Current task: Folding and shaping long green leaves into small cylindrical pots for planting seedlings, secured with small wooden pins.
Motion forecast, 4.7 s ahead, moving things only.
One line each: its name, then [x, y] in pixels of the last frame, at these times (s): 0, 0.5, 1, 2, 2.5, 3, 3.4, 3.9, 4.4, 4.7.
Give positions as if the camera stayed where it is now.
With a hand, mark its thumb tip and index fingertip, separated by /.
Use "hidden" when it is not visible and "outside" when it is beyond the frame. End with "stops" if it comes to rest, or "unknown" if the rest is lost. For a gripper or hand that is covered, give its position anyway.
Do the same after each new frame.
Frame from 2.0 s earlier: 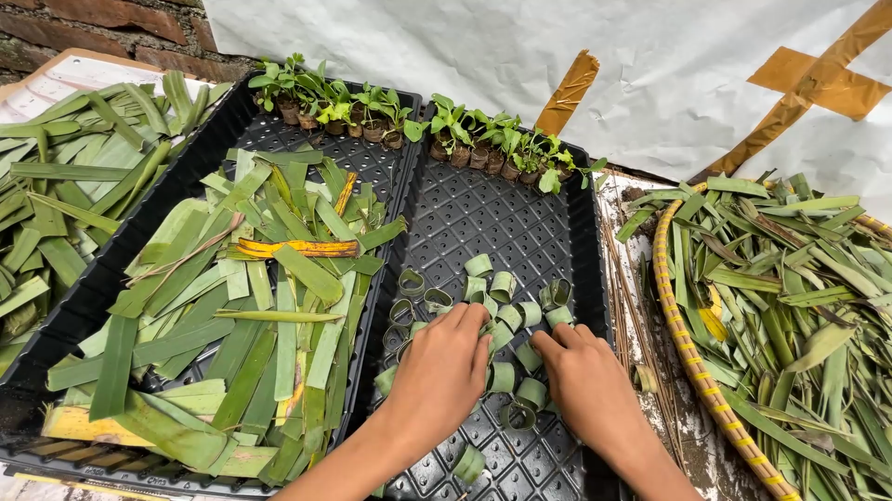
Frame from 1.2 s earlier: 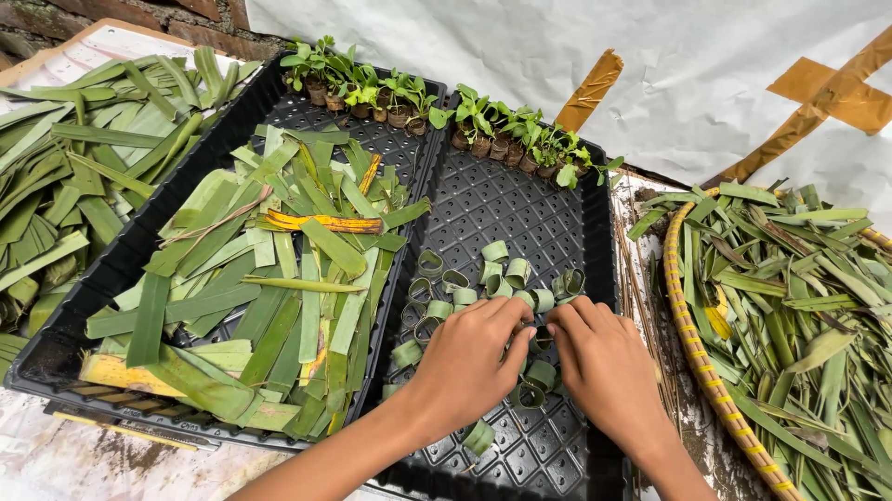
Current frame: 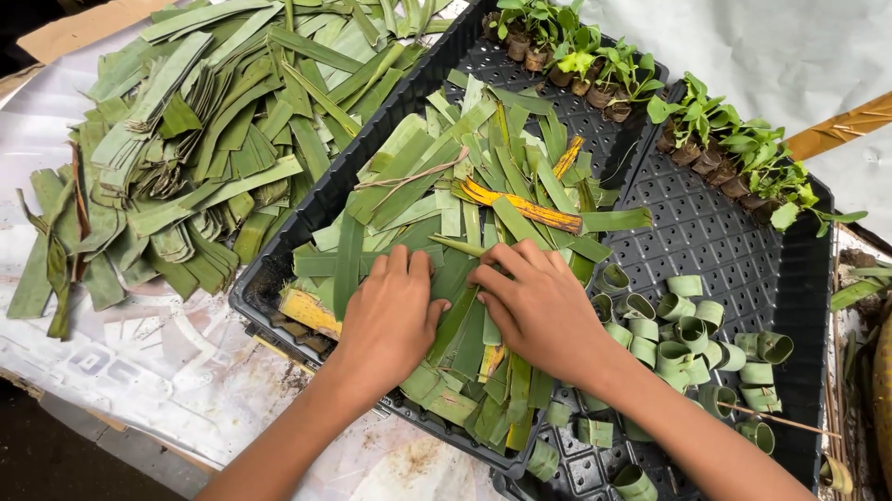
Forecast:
green leaf strip: hidden [439, 268] [537, 269] [775, 438] [798, 417] [761, 415] [750, 406] [788, 423] [814, 419] [772, 411]
left hand: [439, 308]/[422, 279] [415, 281]/[411, 269] [506, 283]/[504, 280] [789, 423]/[787, 420] [766, 415]/[783, 406] [741, 388]/[756, 395] [727, 380]/[756, 378] [772, 417]/[809, 406] [811, 444]/[810, 435] [764, 413]/[767, 411]
right hand: [484, 292]/[481, 294] [487, 298]/[485, 299] [552, 300]/[548, 257] [811, 446]/[808, 426] [839, 437]/[845, 409] [782, 441]/[801, 421] [739, 449]/[781, 412] [772, 435]/[780, 445] [789, 426]/[789, 439] [779, 434]/[782, 411]

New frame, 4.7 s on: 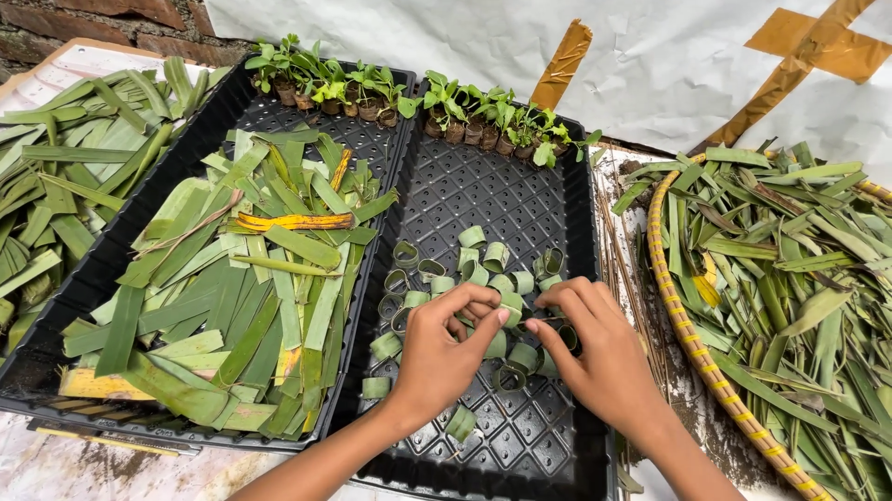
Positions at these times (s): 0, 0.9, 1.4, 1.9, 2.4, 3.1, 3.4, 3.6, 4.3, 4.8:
green leaf strip: [510, 309] [502, 294] [499, 293] [497, 298] [494, 302] [502, 306] [507, 312] [508, 312] [520, 321] [523, 310]
left hand: [505, 313]/[507, 311] [498, 305]/[500, 306] [499, 308]/[498, 307] [499, 320]/[498, 313] [494, 323]/[493, 319] [497, 330]/[502, 328] [505, 337]/[501, 351] [502, 333]/[508, 338] [513, 342]/[518, 347] [515, 328]/[519, 330]
right hand: [532, 326]/[539, 308] [544, 323]/[533, 317] [526, 326]/[518, 311] [534, 328]/[518, 314] [536, 334]/[511, 320] [522, 335]/[514, 342] [513, 331]/[518, 359] [531, 336]/[518, 339] [530, 348]/[521, 362] [539, 335]/[527, 339]

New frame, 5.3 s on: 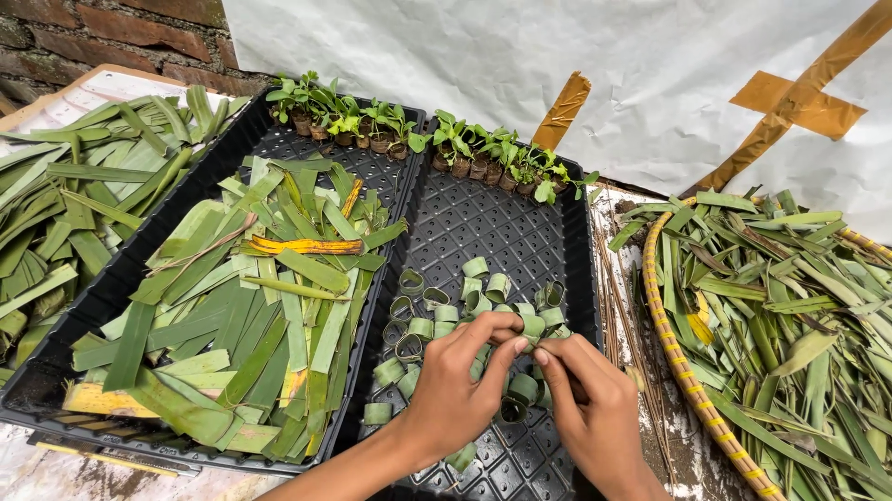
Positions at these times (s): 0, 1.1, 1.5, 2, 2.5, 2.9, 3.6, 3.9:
green leaf strip: [531, 328] [515, 323] [514, 326] [527, 327] [516, 332] [520, 337] [511, 327] [500, 339]
thin wooden stick: hidden [532, 316] [529, 314] hidden hidden hidden [555, 351] hidden
left hand: [519, 342]/[522, 329] [502, 321]/[514, 328] [502, 325]/[511, 330] [511, 331]/[523, 330] [514, 344]/[509, 343] [516, 349]/[504, 369] [516, 333]/[513, 336] [506, 351]/[501, 323]
right hand: [540, 357]/[532, 359] [532, 335]/[530, 344] [526, 334]/[522, 346] [532, 337]/[530, 352] [523, 349]/[520, 367] [530, 354]/[528, 371] [559, 351]/[547, 358] [534, 363]/[542, 359]

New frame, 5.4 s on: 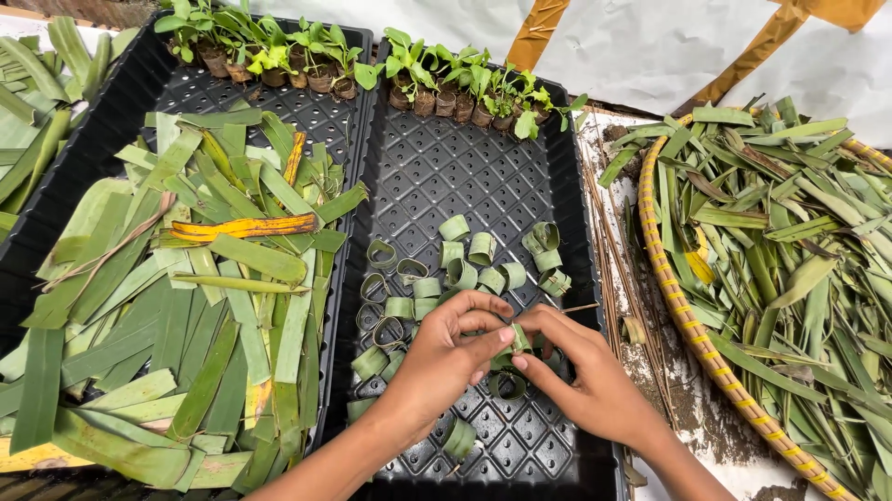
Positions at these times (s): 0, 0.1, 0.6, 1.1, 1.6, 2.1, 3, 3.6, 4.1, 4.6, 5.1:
green leaf strip: [514, 341] [515, 341] [524, 325] [524, 329] [534, 329] [537, 337] [548, 330] hidden hidden hidden hidden
green leaf strip: hidden hidden hidden hidden hidden hidden hidden hidden hidden [189, 338] [207, 327]
left hand: [512, 331]/[511, 317] [512, 327]/[510, 315] [513, 323]/[515, 312] [508, 321]/[515, 313] [518, 325]/[519, 315] [523, 332]/[535, 327] [535, 347]/[550, 330] [459, 338]/[469, 335] [230, 321]/[253, 299] [211, 338]/[197, 318] [212, 314]/[221, 306]
right hand: [513, 356]/[506, 342] [512, 358]/[505, 340] [534, 341]/[518, 326] [528, 354]/[533, 309] [539, 348]/[536, 306] [532, 363]/[538, 312] [549, 354]/[551, 302] [509, 327]/[504, 285] [308, 348]/[293, 325] [225, 337]/[210, 317] [221, 285]/[220, 290]

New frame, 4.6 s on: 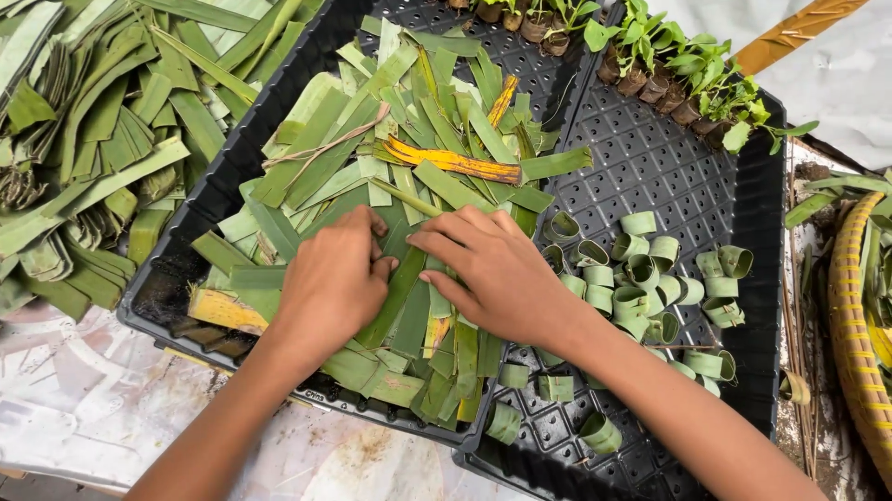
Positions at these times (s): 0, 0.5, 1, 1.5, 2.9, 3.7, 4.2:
green leaf strip: [365, 257] [438, 260] [610, 270] [734, 369] [788, 335] [753, 355] [761, 342]
left hand: [385, 265]/[375, 241] [435, 248]/[448, 243] [585, 288]/[601, 292] [757, 354]/[754, 347] [764, 339]/[739, 359] [733, 333]/[753, 351] [748, 342]/[762, 360]
right hand: [425, 272]/[413, 248] [473, 225]/[471, 230] [690, 241]/[683, 239] [807, 341]/[814, 329] [808, 345]/[836, 320] [744, 396]/[777, 356] [749, 364]/[756, 368]

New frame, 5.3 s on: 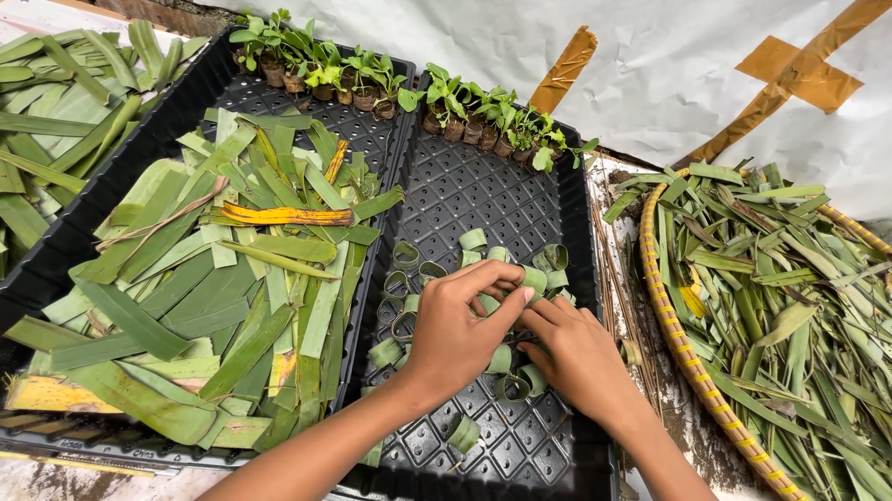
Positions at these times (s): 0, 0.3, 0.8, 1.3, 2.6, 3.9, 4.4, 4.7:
thin wooden stick: hidden hidden [541, 323] [545, 303] [545, 299] [559, 292] hidden hidden
left hand: [525, 291]/[529, 288] [526, 289]/[529, 285] [520, 287]/[523, 296] [532, 294]/[532, 292] [525, 294]/[535, 291] [529, 299]/[541, 306] [538, 308]/[533, 317] [538, 315]/[534, 319]
right hand: [525, 348]/[520, 319] [526, 347]/[532, 338] [549, 333]/[549, 333] [549, 317]/[539, 305] [558, 309]/[545, 311] [551, 310]/[547, 330] [550, 314]/[545, 332] [545, 317]/[542, 333]

